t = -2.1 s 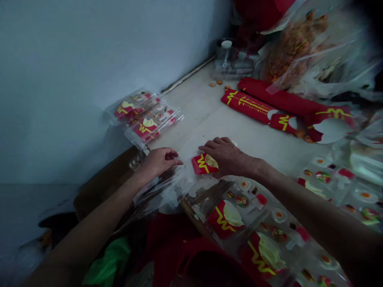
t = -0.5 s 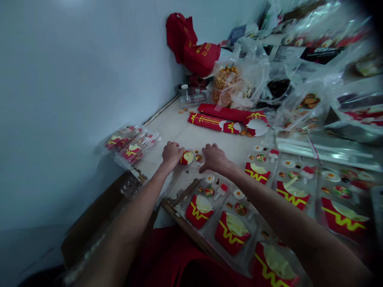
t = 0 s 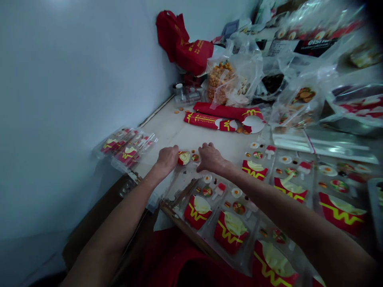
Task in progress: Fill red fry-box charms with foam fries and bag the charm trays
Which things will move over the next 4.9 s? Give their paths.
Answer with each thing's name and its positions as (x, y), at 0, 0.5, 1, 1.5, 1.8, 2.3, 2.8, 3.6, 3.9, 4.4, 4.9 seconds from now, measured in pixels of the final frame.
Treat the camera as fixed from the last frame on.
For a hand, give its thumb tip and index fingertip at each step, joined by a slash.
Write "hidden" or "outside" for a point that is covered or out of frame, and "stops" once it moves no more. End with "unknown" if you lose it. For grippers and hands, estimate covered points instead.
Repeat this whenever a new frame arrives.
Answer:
clear charm tray with red fry box: (190, 158) (189, 157) (180, 153) (166, 158) (164, 157) (127, 147) stops
clear charm tray with red fry box: (203, 203) (203, 203) (203, 203) (203, 203) (203, 203) (203, 203) (203, 203) (196, 194) (196, 164) (205, 144) (205, 146)
clear plastic bag: (181, 159) (182, 158) (178, 153) (166, 158) (164, 157) (127, 147) stops
left hand: (176, 154)/(176, 153) (181, 153)/(180, 153) (180, 148)/(180, 152) (195, 159)/(195, 162) (166, 172)/(166, 142) (138, 148)/(141, 140) (170, 158)/(164, 158) (166, 155)/(164, 155) (169, 158)/(165, 159) (176, 161)/(173, 162) (186, 166)/(178, 166)
right hand: (198, 171)/(199, 156) (195, 170)/(198, 153) (187, 159)/(193, 144) (185, 161)/(187, 159) (173, 146)/(177, 149) (198, 141)/(202, 141) (209, 215)/(188, 196) (206, 209)/(183, 186) (199, 175)/(185, 150) (199, 155)/(198, 128) (200, 157)/(197, 130)

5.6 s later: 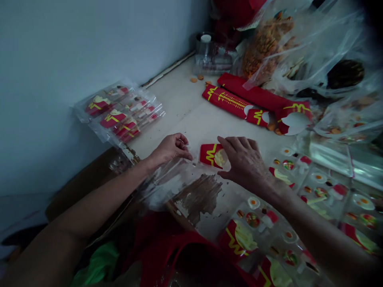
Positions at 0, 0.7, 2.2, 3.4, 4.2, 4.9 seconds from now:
clear charm tray with red fry box: (222, 157) (215, 164) (201, 171) (202, 165) (175, 166) (97, 96)
clear plastic bag: (169, 179) (170, 175) (181, 176) (194, 167) (175, 166) (97, 96)
left hand: (194, 160)/(188, 145) (193, 158)/(189, 146) (191, 157)/(189, 149) (193, 161)/(191, 162) (210, 176)/(213, 180) (108, 99)/(98, 83)
right hand: (218, 166)/(217, 136) (214, 175)/(205, 149) (195, 186)/(203, 163) (202, 177)/(219, 137) (207, 175)/(207, 183) (196, 128)/(195, 128)

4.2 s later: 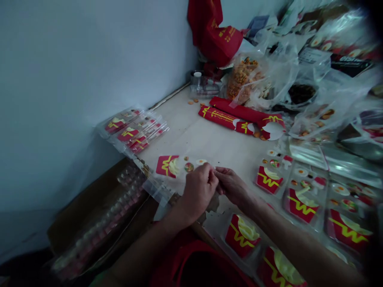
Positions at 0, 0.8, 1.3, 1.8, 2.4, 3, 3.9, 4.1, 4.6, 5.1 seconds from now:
clear charm tray with red fry box: (181, 167) (118, 117) stops
clear charm tray with red fry box: (245, 230) (245, 230) (245, 230) (239, 219) (227, 182) (235, 152) (235, 157) (233, 159) (241, 157) (240, 165)
clear plastic bag: (181, 167) (118, 117) stops
clear plastic bag: (158, 191) (158, 191) (167, 167) (178, 172) (177, 179) (179, 183) (184, 183) (181, 183) (185, 181) (189, 186)
left hand: (210, 172)/(213, 176) (127, 119)/(120, 108) (185, 158)/(174, 148) (189, 155)/(184, 153) (187, 154)/(186, 157) (194, 161)/(191, 161) (203, 168)/(196, 159) (204, 169)/(197, 160) (199, 166)/(191, 165) (204, 170)/(196, 167)
right hand: (208, 170)/(208, 178) (196, 134)/(195, 136) (267, 174)/(264, 173) (252, 240)/(228, 206) (227, 198)/(217, 164) (227, 166)/(229, 134) (227, 166)/(230, 137) (225, 168)/(228, 139) (232, 168)/(239, 137) (235, 172)/(237, 143)

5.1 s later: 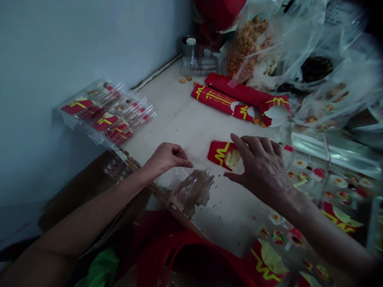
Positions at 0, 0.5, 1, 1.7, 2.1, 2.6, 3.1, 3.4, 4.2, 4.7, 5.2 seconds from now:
clear charm tray with red fry box: (235, 159) (230, 162) (220, 164) (217, 174) (210, 173) (208, 174) (199, 174) (204, 173) (199, 167) (194, 166) (189, 166)
clear plastic bag: (177, 183) (175, 185) (170, 179) (167, 175) (165, 175) (166, 175) (169, 170) (181, 171) (184, 166) (185, 165) (190, 165)
left hand: (194, 165)/(185, 161) (194, 173)/(189, 164) (191, 160)/(188, 150) (185, 164)/(181, 154) (181, 167)/(181, 158) (185, 165)/(186, 160) (187, 158)/(192, 150) (180, 173)/(182, 166) (185, 164)/(185, 162) (186, 170)/(187, 167) (187, 169)/(187, 167)
right hand: (228, 167)/(233, 134) (222, 170)/(224, 141) (215, 173)/(213, 144) (210, 191)/(207, 158) (207, 190)/(199, 159) (204, 188)/(197, 159) (190, 189)/(195, 160) (205, 197)/(214, 171) (200, 193)/(210, 174) (194, 190)/(202, 171) (210, 181)/(206, 184)

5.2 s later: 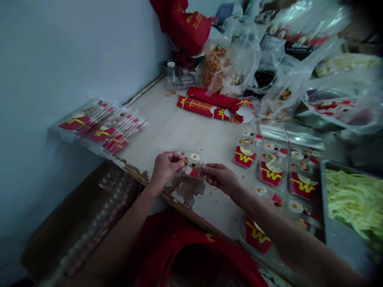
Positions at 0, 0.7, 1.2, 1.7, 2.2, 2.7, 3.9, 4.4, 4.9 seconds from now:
clear charm tray with red fry box: (186, 163) (142, 145) (106, 130) (112, 123) stops
clear plastic bag: (186, 163) (142, 145) (106, 130) (112, 123) stops
bunch of clear plastic bags: hidden hidden hidden hidden hidden hidden hidden (298, 129) (298, 118)
left hand: (184, 162)/(184, 161) (139, 163)/(138, 135) (112, 133)/(112, 122) (157, 160)/(158, 149) (177, 169)/(175, 157) (215, 175)/(217, 169) (266, 135)/(268, 130) (274, 125)/(271, 129) (297, 102)/(292, 107)
right hand: (203, 166)/(201, 172) (157, 128)/(166, 131) (158, 135)/(160, 132) (225, 167)/(226, 162) (342, 228)/(334, 222) (330, 237)/(320, 235) (316, 147)/(314, 147) (303, 139)/(296, 140) (283, 140)/(279, 139)

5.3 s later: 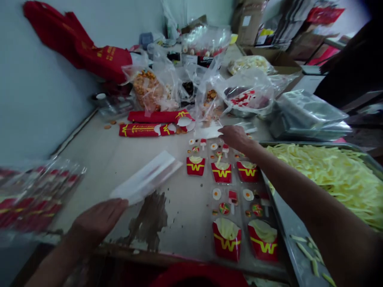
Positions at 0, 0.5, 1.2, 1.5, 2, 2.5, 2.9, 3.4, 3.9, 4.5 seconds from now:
clear charm tray with red fry box: (196, 159) (196, 159) (192, 158) (189, 154) (181, 153) (178, 159) (176, 163) (174, 173) (169, 171) (160, 159)
bunch of clear plastic bags: (147, 177) (145, 187) (141, 203) stops
clear plastic bag: hidden hidden (136, 187) (130, 186) (133, 195) (134, 200) (132, 193) (128, 196) (130, 186) (138, 171)
right hand: (223, 136)/(221, 135) (195, 175)/(196, 174) (198, 162)/(176, 156) (188, 164)/(171, 144) (173, 166)/(163, 135) (172, 172)/(162, 142) (169, 174)/(161, 144) (172, 187)/(157, 164) (164, 183)/(153, 161) (166, 173)/(169, 156)

